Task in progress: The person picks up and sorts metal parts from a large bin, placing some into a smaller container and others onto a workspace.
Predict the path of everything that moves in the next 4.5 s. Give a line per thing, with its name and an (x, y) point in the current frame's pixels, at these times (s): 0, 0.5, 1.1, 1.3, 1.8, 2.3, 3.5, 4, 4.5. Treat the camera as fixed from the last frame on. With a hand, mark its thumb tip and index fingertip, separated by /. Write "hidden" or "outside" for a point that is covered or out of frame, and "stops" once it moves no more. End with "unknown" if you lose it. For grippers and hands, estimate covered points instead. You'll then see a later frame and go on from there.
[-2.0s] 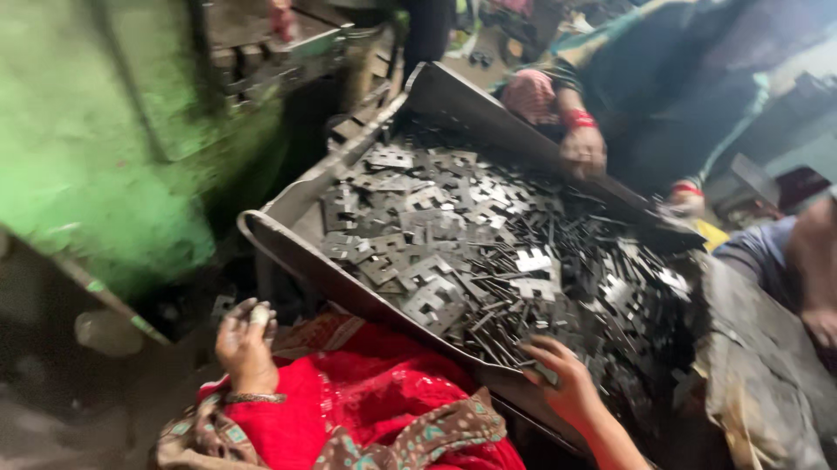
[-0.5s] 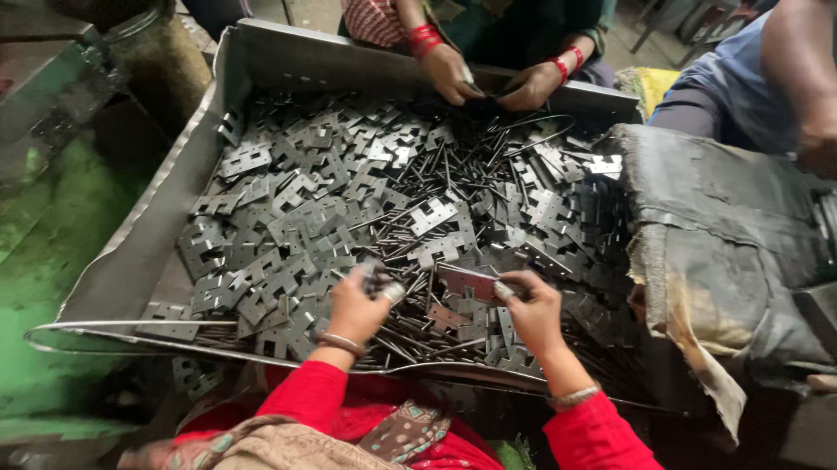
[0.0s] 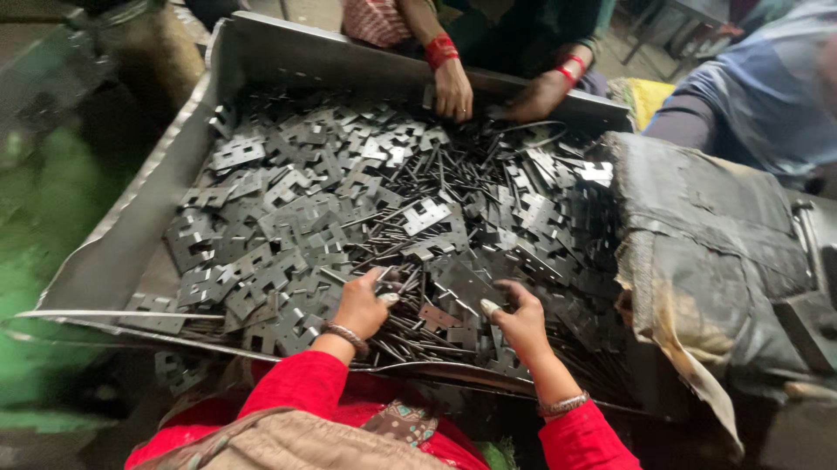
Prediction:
steel hinge leaf: (379, 282) (355, 329) (598, 240) (728, 234) (714, 271) stops
brownish steel hinge leaf: (473, 287) (453, 301) (594, 215) (729, 230) (739, 281) stops
shiny steel hinge leaf: hidden hidden hidden (316, 303) (310, 280) (376, 302) (494, 287) (714, 253) hidden
grey steel hinge leaf: hidden hidden hidden hidden (457, 279) (484, 291) (504, 306) (722, 254) hidden
grey steel hinge leaf: hidden hidden hidden hidden hidden hidden hidden (343, 285) (319, 274)
left hand: (398, 296)/(393, 276) (386, 295)/(389, 282) (329, 335)/(319, 331) (312, 328)/(310, 326) (326, 268)/(329, 267) (368, 302)/(367, 302) (368, 330)/(347, 291) (338, 296)/(333, 298) (351, 294)/(345, 243)
right hand: (488, 303)/(492, 286) (490, 306)/(489, 282) (614, 270)/(612, 251) (723, 253)/(739, 230) (459, 297)/(465, 261) (484, 303)/(487, 285) (519, 300)/(505, 276) (707, 263)/(718, 234) (487, 321)/(484, 294)

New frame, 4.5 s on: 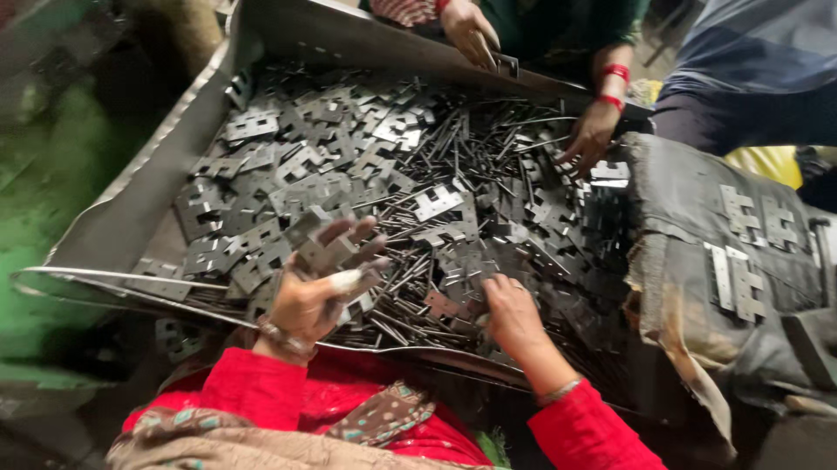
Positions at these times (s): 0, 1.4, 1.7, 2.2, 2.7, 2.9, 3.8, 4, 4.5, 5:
grey steel hinge leaf: (327, 244) (547, 289) (716, 259) (692, 268) (692, 268) (692, 268) hidden hidden hidden hidden
steel hinge leaf: hidden hidden hidden (331, 259) (348, 275) (323, 276) (593, 297) (735, 266) (693, 272) (693, 272)
dark steel hinge leaf: hidden hidden hidden (472, 282) (512, 302) (557, 288) (594, 305) (743, 268) (706, 275) (706, 275)
dark steel hinge leaf: hidden hidden hidden hidden hidden hidden hidden hidden (503, 305) (511, 283)
left hand: (354, 272)/(352, 221) (411, 342)/(404, 289) (339, 309)/(345, 291) (349, 265)/(353, 246) (358, 292)/(358, 284) (337, 268)/(334, 259) (310, 317)/(277, 288) (291, 313)/(277, 286) (301, 313)/(275, 288) (284, 288)/(280, 282)
right hand: (486, 315)/(485, 288) (558, 315)/(547, 281) (701, 285)/(723, 251) (492, 306)/(470, 274) (519, 305)/(518, 287) (571, 275)/(573, 261) (585, 303)/(591, 268) (698, 292)/(723, 257) (498, 314)/(523, 291) (529, 270)/(520, 262)

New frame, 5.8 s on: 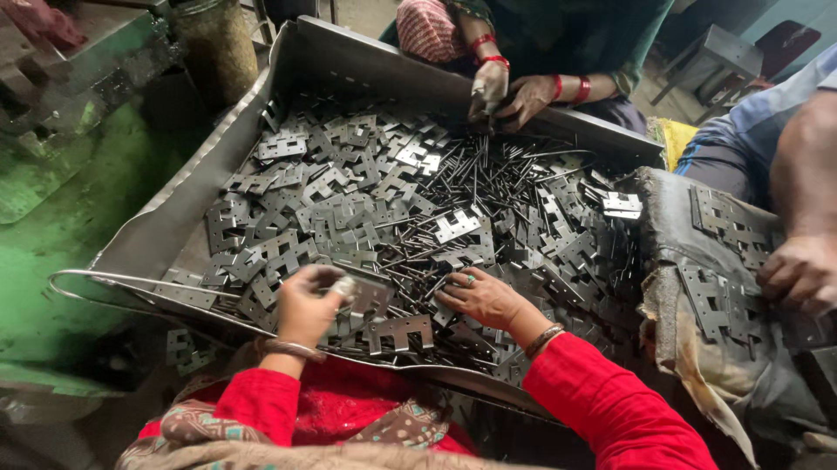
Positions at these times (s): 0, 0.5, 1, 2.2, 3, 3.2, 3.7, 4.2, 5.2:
grey steel hinge leaf: (358, 290) (343, 298) (433, 314) hidden hidden hidden hidden hidden hidden
dark steel hinge leaf: (447, 294) (443, 262) (451, 319) hidden hidden hidden hidden hidden hidden
steel hinge leaf: hidden hidden hidden (375, 305) (384, 311) (366, 280) (441, 313) (582, 299) hidden
grey steel hinge leaf: hidden hidden hidden (498, 290) (529, 314) (544, 297) (451, 319) (588, 306) hidden
left hand: (350, 286)/(347, 275) (357, 309)/(355, 259) (424, 343)/(424, 313) (375, 317)/(377, 297) (393, 318)/(384, 310) (388, 282)/(389, 281) (452, 317)/(457, 305) (328, 288)/(312, 278) (347, 241)/(347, 211)
right hand: (464, 303)/(437, 291) (438, 283)/(437, 248) (471, 331)/(470, 291) (479, 317)/(494, 266) (537, 315)/(546, 300) (557, 309)/(554, 286) (462, 349)/(460, 312) (593, 325)/(592, 298) (523, 315)/(498, 284)

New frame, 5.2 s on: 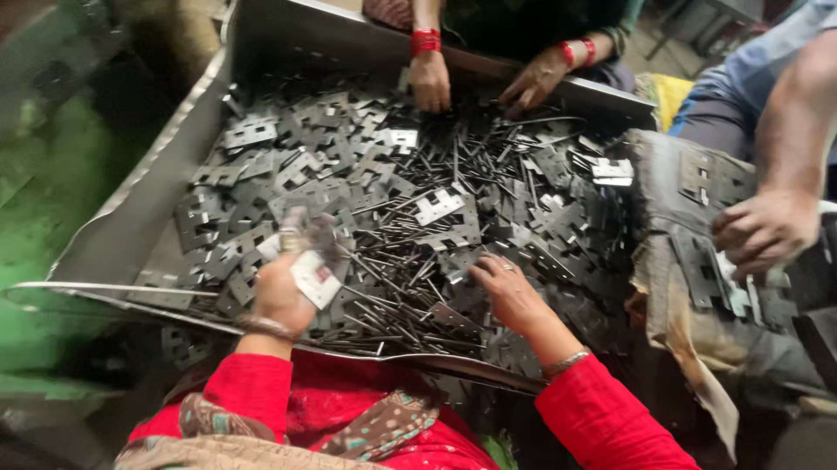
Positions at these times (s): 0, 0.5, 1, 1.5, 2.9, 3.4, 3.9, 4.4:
shiny steel hinge leaf: (306, 269) (346, 257) (382, 313) (521, 259) hidden hidden hidden hidden
dark steel hinge leaf: (476, 272) (511, 298) (434, 296) (529, 268) hidden hidden hidden hidden
grey steel hinge leaf: hidden hidden hidden hidden (286, 232) (355, 283) (340, 294) (483, 285)
dark steel hinge leaf: hidden hidden hidden hidden (485, 284) (500, 309) (477, 296) (494, 298)
left hand: (296, 240)/(295, 207) (358, 255)/(347, 252) (377, 290)/(395, 275) (339, 308)/(317, 272) (289, 258)/(268, 240) (358, 292)/(353, 287) (346, 283)/(357, 262) (363, 301)/(357, 271)
right hand: (497, 294)/(468, 265) (520, 305)/(518, 288) (448, 309)/(450, 266) (536, 293)/(531, 258) (487, 295)/(487, 283) (503, 316)/(506, 304) (484, 299)/(481, 270) (511, 302)/(505, 270)

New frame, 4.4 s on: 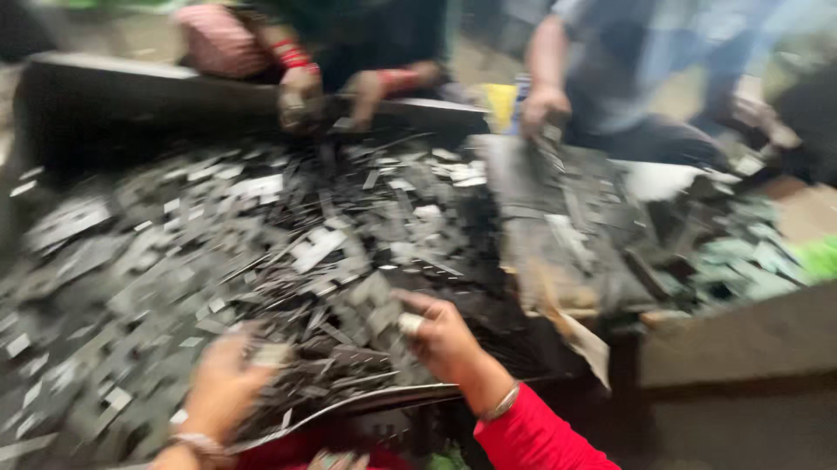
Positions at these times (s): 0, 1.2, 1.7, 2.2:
shiny steel hinge leaf: hidden (130, 357) (312, 351) (219, 347)
left hand: (262, 364)/(248, 334) (78, 351)/(83, 334) (309, 358)/(306, 352) (232, 326)/(246, 319)
right hand: (406, 319)/(394, 290) (435, 323)/(435, 301) (431, 327)/(434, 316) (424, 300)/(416, 296)

